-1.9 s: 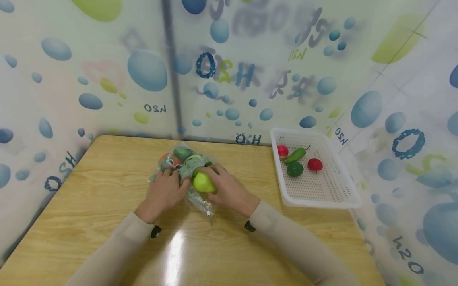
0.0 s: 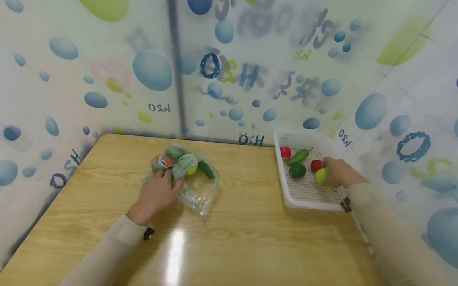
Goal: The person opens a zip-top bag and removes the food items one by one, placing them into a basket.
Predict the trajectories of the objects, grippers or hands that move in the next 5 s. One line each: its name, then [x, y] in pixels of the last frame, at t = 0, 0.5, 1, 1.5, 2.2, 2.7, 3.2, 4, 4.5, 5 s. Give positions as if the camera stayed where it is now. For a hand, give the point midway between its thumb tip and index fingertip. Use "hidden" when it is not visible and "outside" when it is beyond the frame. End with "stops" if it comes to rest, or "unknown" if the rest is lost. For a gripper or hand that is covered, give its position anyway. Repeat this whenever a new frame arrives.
right hand: [320, 177] [321, 178] [313, 171] [288, 166] [232, 177] [198, 186] [187, 185] [176, 180] [179, 181] [185, 185]

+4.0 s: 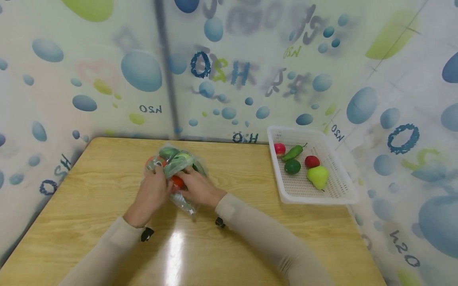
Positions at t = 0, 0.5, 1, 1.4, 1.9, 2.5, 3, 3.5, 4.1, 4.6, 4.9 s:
clear zip-top bag: [177, 175] [178, 173] [177, 172] [180, 175] [186, 179] [186, 179] [186, 179] [187, 180] [187, 179] [186, 179] [183, 180]
green pear: [182, 161] [182, 161] [182, 161] [182, 161] [182, 161] [182, 161] [182, 161] [182, 161] [182, 161] [182, 161] [190, 174]
orange tangerine: [177, 182] [180, 184] [185, 185] [192, 183] [222, 173] [282, 153] [282, 157] [281, 163] stops
left hand: [162, 180] [164, 180] [163, 180] [167, 171] [180, 166] [181, 168] [182, 168] [183, 165] [187, 163] [185, 164] [182, 170]
right hand: [170, 182] [173, 182] [179, 186] [188, 184] [215, 175] [275, 155] [277, 159] [276, 164] [269, 149] [211, 173] [191, 175]

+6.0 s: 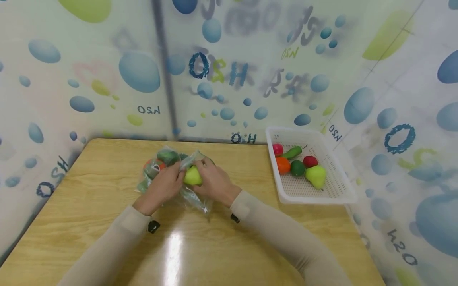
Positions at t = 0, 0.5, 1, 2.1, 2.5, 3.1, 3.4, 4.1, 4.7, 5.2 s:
green pear: [192, 176] [198, 172] [234, 152] [279, 149] [293, 148] stops
dark green cucumber: [194, 171] [194, 171] [194, 171] [194, 171] [194, 171] [191, 167] [190, 167] [207, 165] [238, 157] [294, 159]
left hand: [181, 171] [177, 172] [174, 173] [174, 171] [171, 173] [173, 172] [174, 171] [173, 170] [172, 170] [167, 171]
right hand: [189, 175] [196, 172] [230, 151] [279, 141] [200, 173] [187, 172] [191, 177] [208, 167] [249, 155] [308, 167]

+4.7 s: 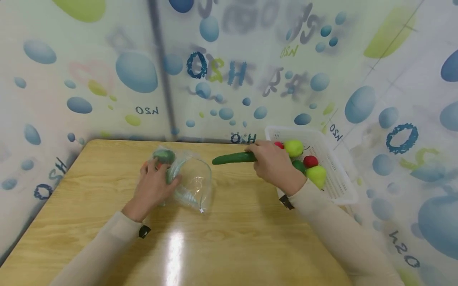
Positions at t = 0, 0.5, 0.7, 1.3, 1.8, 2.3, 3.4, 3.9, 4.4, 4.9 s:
clear zip-top bag: [182, 180] [179, 183] [178, 183] [180, 182] [179, 181] [180, 182] [183, 186] [182, 185] [182, 186] [174, 184]
dark green cucumber: [236, 158] [294, 160] [299, 176] [302, 184] [305, 192] stops
orange persimmon with green leaf: hidden hidden hidden hidden hidden hidden [187, 177] [187, 180] [188, 180] [279, 158]
left hand: [170, 172] [166, 172] [166, 172] [166, 170] [164, 173] [164, 171] [172, 180] [167, 175] [166, 174] [160, 173]
right hand: [248, 155] [308, 167] [314, 177] [252, 170] [184, 187] [182, 180] [183, 181] [182, 179] [182, 180] [271, 163]

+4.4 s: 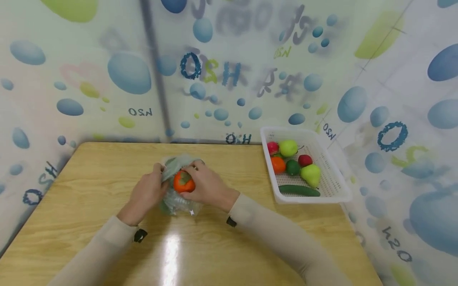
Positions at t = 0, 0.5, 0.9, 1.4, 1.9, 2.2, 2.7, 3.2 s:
orange persimmon with green leaf: [184, 182] [274, 158] [288, 173] [290, 177] [293, 181] stops
dark green avocado: [156, 163] [156, 163] [156, 163] [156, 163] [156, 163] [156, 163] [179, 168] hidden
left hand: [161, 176] [155, 175] [152, 177] [152, 178] [153, 182] [157, 180] [167, 178] unknown
right hand: [178, 181] [267, 163] [280, 173] [234, 165] [172, 187] [175, 185] [182, 181] unknown

